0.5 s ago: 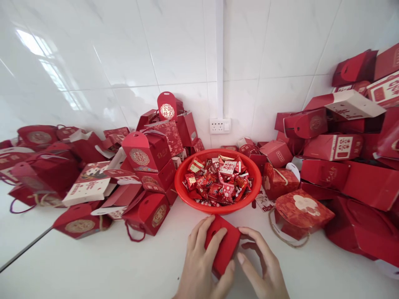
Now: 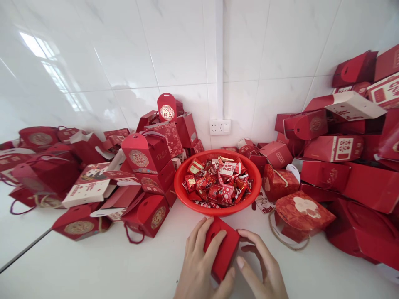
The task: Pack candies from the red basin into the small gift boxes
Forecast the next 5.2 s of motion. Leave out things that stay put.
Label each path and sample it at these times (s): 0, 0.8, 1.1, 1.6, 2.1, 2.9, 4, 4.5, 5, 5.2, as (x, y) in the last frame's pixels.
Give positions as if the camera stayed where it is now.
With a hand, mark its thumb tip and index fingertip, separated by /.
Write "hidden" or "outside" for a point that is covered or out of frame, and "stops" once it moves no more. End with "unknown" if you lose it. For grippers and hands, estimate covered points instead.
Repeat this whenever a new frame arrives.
small red gift box: (221, 247) (218, 246) (218, 249) (223, 248) (218, 247) outside (27, 225) (29, 221) (32, 217) (33, 215)
left hand: (224, 264)/(224, 233) (217, 258)/(208, 218) (227, 272)/(211, 221) (229, 260)/(222, 235) (222, 269)/(221, 238) outside (40, 224)/(0, 236) unknown
right hand: (241, 252)/(238, 233) (246, 251)/(244, 231) (248, 255)/(244, 231) (241, 263)/(237, 237) (244, 266)/(238, 240) (245, 270)/(240, 244) (238, 271)/(232, 251) (236, 273)/(230, 253) (235, 272)/(226, 257) (235, 271)/(227, 258)

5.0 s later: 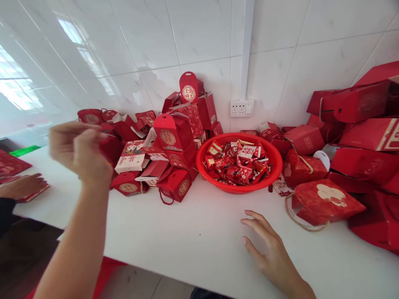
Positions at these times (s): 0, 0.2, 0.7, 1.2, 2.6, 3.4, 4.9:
bunch of red and white wrapped candies: hidden hidden hidden hidden hidden (238, 145) (249, 145)
right hand: (247, 235)/(240, 224) (247, 235)/(240, 224) (250, 233)/(241, 223) (247, 237)/(238, 227) (249, 233)/(242, 226) (238, 148)/(240, 145) (244, 144)/(248, 141)

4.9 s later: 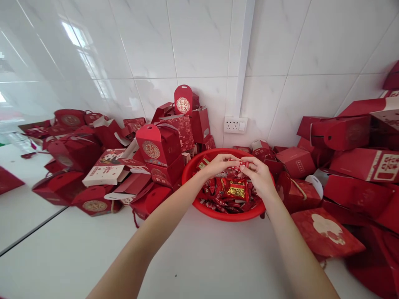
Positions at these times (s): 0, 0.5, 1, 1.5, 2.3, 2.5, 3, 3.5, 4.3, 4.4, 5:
bunch of red and white wrapped candies: (243, 165) (235, 167) (238, 165) (237, 163) (238, 162) (239, 162) (240, 164) (240, 164) (249, 160) (249, 160) (252, 162)
gold and red candy packet: (236, 190) (236, 190) (236, 190) (236, 190) (236, 190) (236, 190) (236, 190) (236, 190) (236, 190) (238, 189) (230, 179)
left hand: (242, 164)/(240, 163) (237, 163)/(237, 160) (242, 159)/(239, 160) (241, 157)/(239, 160) (241, 157)/(240, 157) (241, 153)/(240, 158) (245, 160)/(238, 167) (244, 162)/(239, 167) (246, 176)/(246, 172) (242, 193)/(243, 181) (230, 172)/(234, 167)
right hand: (237, 164)/(241, 160) (235, 167)/(237, 163) (236, 166)/(238, 160) (238, 162)/(236, 160) (239, 161)/(237, 159) (241, 160)/(239, 161) (243, 158)/(243, 167) (240, 161)/(244, 169) (250, 158)/(251, 164) (253, 157)/(254, 163) (256, 158)/(259, 161)

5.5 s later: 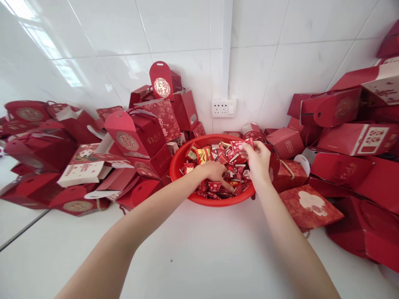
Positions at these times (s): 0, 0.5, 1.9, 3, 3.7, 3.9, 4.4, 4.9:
left hand: (231, 192)/(221, 181) (232, 197)/(228, 189) (225, 199)/(229, 198) (231, 183)/(237, 184) (235, 164)/(235, 167) (233, 166)/(235, 168) (232, 192)/(233, 180) (228, 186)/(222, 182)

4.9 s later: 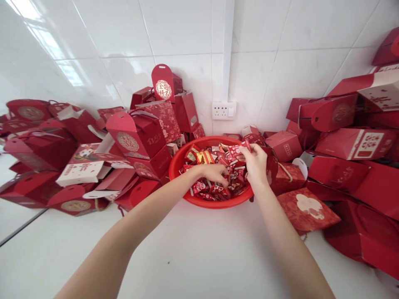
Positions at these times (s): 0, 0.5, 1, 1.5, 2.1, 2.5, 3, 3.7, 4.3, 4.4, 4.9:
left hand: (227, 188)/(221, 184) (232, 168)/(228, 173) (231, 155)/(228, 162) (228, 154)/(228, 158) (223, 174)/(231, 168) (230, 178)/(235, 165) (232, 175)/(230, 173) (229, 178)/(232, 173) (227, 174)/(233, 171) stops
right hand: (239, 145)/(243, 148) (240, 145)/(243, 147) (238, 148)/(241, 147) (233, 152)/(235, 149) (234, 152)/(236, 150) (234, 152)/(237, 146) (236, 151)/(240, 147) stops

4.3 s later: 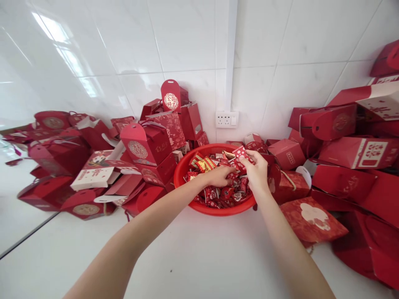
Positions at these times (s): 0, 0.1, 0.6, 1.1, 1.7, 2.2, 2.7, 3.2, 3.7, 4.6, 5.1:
left hand: (230, 181)/(236, 178) (230, 183)/(235, 178) (229, 183)/(235, 176) (222, 167)/(220, 157) (222, 172)/(230, 173) (230, 172)/(227, 175) (231, 159)/(227, 165) (230, 156)/(228, 160) (231, 159)/(231, 157) (228, 161)/(232, 161) (230, 188)/(233, 175)

